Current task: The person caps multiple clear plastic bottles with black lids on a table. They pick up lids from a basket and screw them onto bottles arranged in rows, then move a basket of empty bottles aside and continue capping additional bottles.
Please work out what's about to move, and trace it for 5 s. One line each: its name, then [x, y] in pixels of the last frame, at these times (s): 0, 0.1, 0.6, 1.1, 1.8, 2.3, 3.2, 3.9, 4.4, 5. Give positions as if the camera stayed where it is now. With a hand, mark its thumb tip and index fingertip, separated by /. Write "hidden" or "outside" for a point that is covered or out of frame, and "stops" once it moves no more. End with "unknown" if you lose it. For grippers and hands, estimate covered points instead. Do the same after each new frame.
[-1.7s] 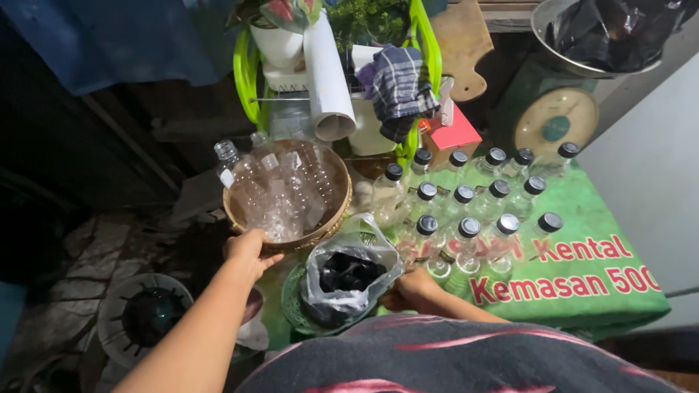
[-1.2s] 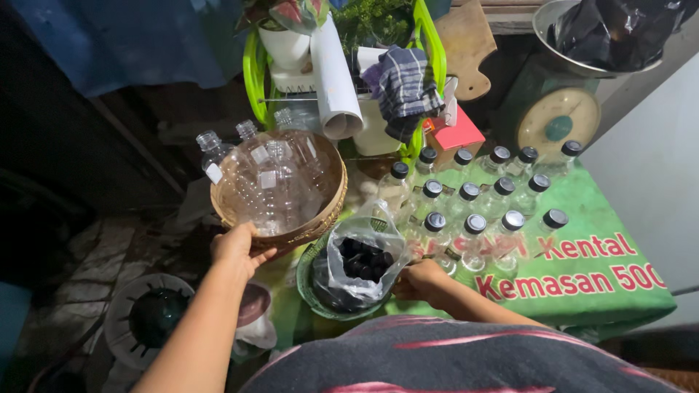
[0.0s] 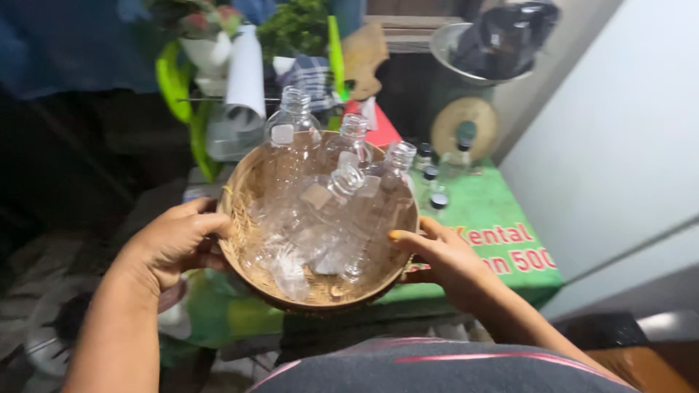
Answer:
round woven bamboo basket: [319, 221] [362, 225] [512, 263] [525, 264] [527, 239] [520, 230] [520, 238] [523, 238] [529, 236] [528, 232]
left hand: [232, 224]/[241, 215] [277, 219]/[280, 216] [436, 244]/[431, 241] [459, 252]/[457, 249] [483, 246]/[475, 238] [484, 258]/[473, 249] [486, 257]/[478, 251] [491, 261]/[483, 255] stops
right hand: [398, 233]/[389, 231] [446, 243]/[434, 241] [593, 305]/[574, 292] [578, 311]/[575, 304] [562, 272]/[555, 271] [549, 261]/[542, 260] [563, 261]/[558, 245] [570, 248]/[568, 238] [567, 259]/[569, 244] [568, 248]/[573, 239]

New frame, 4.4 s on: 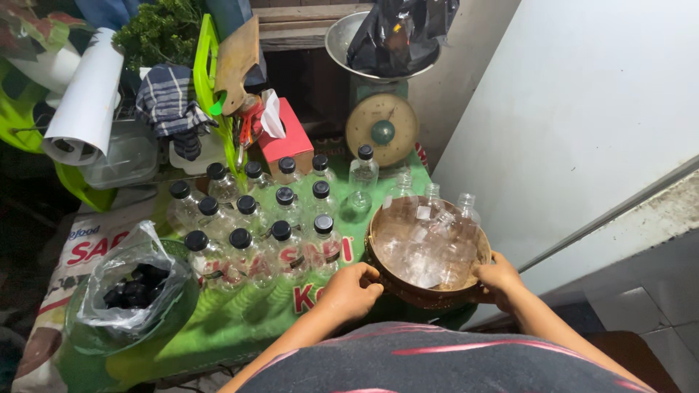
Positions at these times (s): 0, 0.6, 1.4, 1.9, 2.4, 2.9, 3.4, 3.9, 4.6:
round woven bamboo basket: [428, 251] [428, 247] [431, 272] [433, 288] [426, 290] [407, 295] [406, 289] stops
clear uncapped plastic bottle: [395, 213] [395, 213] [395, 213] [395, 213] [384, 258] [375, 270] [378, 229] [380, 182] [366, 214]
left hand: [379, 287]/[374, 277] [378, 290]/[372, 279] [398, 281]/[360, 271] [385, 307]/[367, 282] [377, 307]/[360, 284] [362, 311]/[348, 283] [359, 310]/[350, 288] stops
right hand: [471, 271]/[478, 251] [474, 258]/[483, 245] [491, 290]/[490, 270] [495, 232]/[505, 203] [398, 236]/[400, 212] [388, 247]/[392, 240] [410, 201]/[407, 199] [408, 160]/[412, 155] [379, 198]/[384, 195]

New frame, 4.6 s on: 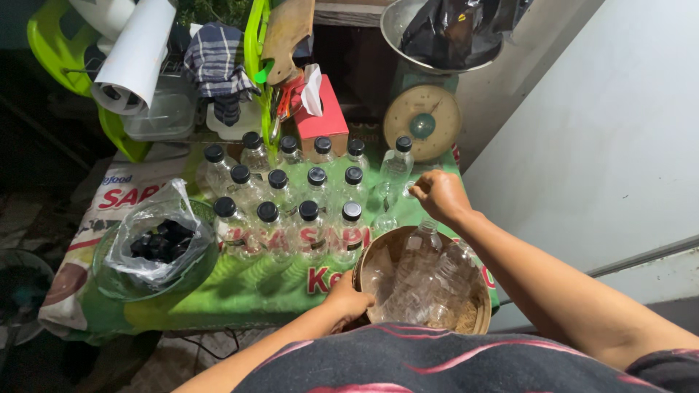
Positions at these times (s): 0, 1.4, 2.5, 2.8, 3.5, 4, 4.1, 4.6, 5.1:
round woven bamboo basket: [423, 284] [423, 288] [421, 297] [423, 297] [423, 296] [423, 295] [422, 296] [425, 305] [424, 309]
clear uncapped plastic bottle: [415, 260] [415, 260] [415, 260] [416, 270] [418, 269] [435, 228] [440, 217] [428, 208] [402, 231]
left hand: [372, 300]/[364, 277] [370, 304]/[361, 275] [368, 311]/[360, 283] [369, 311]/[363, 285] [368, 310]/[361, 281] [367, 309]/[358, 279] [369, 310]/[355, 278] [368, 316]/[362, 286] [369, 318]/[365, 289]
right hand: [411, 190]/[416, 188] [438, 194]/[426, 179] [442, 249]/[446, 234] [434, 250]/[434, 232] [437, 246]/[443, 238] [476, 206]/[476, 203] [487, 195]/[488, 195] [471, 189]/[476, 185] [417, 215]/[423, 211]

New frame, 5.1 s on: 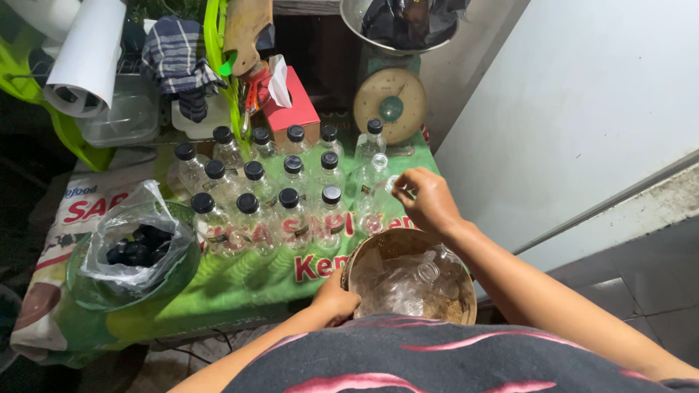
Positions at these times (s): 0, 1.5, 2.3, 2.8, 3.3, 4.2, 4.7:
round woven bamboo basket: [410, 283] [437, 276] [453, 274] [444, 273] [434, 281] [437, 281] [440, 283]
clear uncapped plastic bottle: [435, 273] [455, 266] [474, 248] [496, 210] [459, 177] [411, 204] [411, 207]
left hand: [357, 298]/[351, 272] [380, 286]/[375, 259] [389, 280]/[384, 254] [384, 282]/[378, 254] [377, 293]/[369, 261] [380, 295]/[375, 263] [383, 296]/[379, 268]
right hand: [392, 190]/[397, 187] [477, 220]/[480, 213] [496, 219]/[495, 201] [519, 184]/[519, 167] [482, 157]/[487, 142] [421, 202]/[419, 188] [418, 207]/[415, 184]

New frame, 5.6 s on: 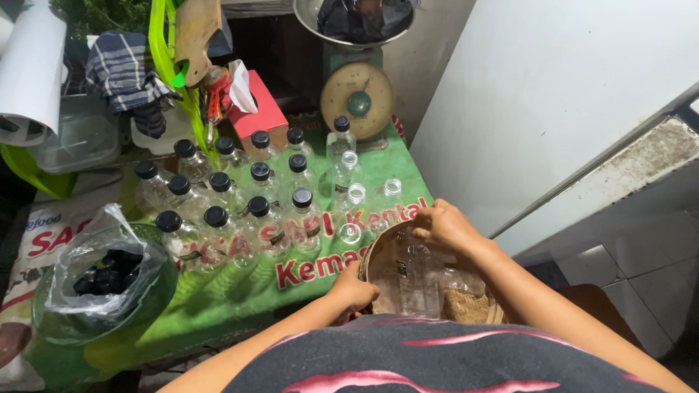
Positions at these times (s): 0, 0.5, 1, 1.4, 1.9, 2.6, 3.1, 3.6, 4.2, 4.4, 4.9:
round woven bamboo basket: [431, 277] [427, 275] [431, 272] [430, 271] [426, 276] [426, 275] [426, 274] [424, 274] [425, 273] [427, 272] [445, 273]
clear uncapped plastic bottle: [417, 276] [417, 276] [415, 276] [413, 278] [416, 283] [462, 174] [407, 174] [389, 177] stops
left hand: [376, 292]/[369, 263] [376, 290]/[369, 263] [376, 289]/[368, 260] [375, 288]/[368, 260] [373, 292]/[366, 264] [372, 290]/[364, 265] [372, 293]/[366, 268] [370, 297]/[364, 267] [370, 299]/[362, 268] [371, 295]/[363, 263] [390, 285]/[383, 251]
right hand: [415, 234]/[418, 217] [409, 247]/[416, 222] [397, 262]/[414, 231] [391, 274]/[399, 237] [396, 260]/[402, 234] [463, 141]/[472, 117] [417, 158]/[419, 140] [398, 165]/[397, 147] [397, 169]/[401, 140] [429, 184]/[441, 161] [482, 263]/[478, 258]

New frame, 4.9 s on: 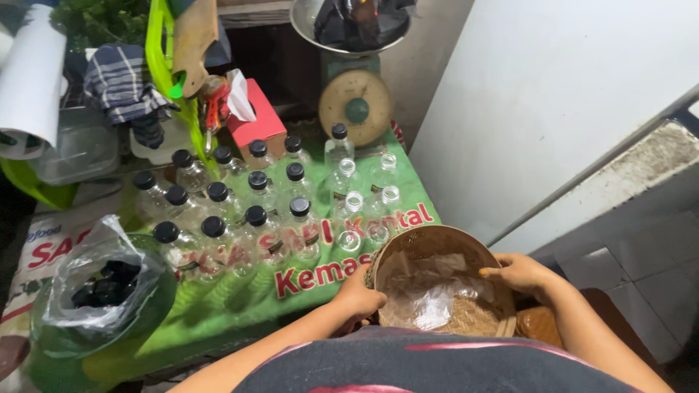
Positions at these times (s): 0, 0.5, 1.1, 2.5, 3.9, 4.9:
round woven bamboo basket: [442, 284] [477, 239] [481, 205] [478, 216] hidden hidden
plastic bag of black lids: [105, 284] [105, 284] [105, 284] [105, 284] [112, 273] [126, 274]
left hand: [386, 297]/[380, 262] [395, 297]/[387, 279] [371, 305]/[367, 291] [269, 287]/[262, 270] [91, 335]/[95, 306] [110, 344]/[117, 326]
right hand: [480, 272]/[476, 267] [524, 254]/[525, 263] [505, 231]/[500, 234] [307, 255]/[308, 217] [143, 293]/[141, 290] [141, 317]/[140, 291]

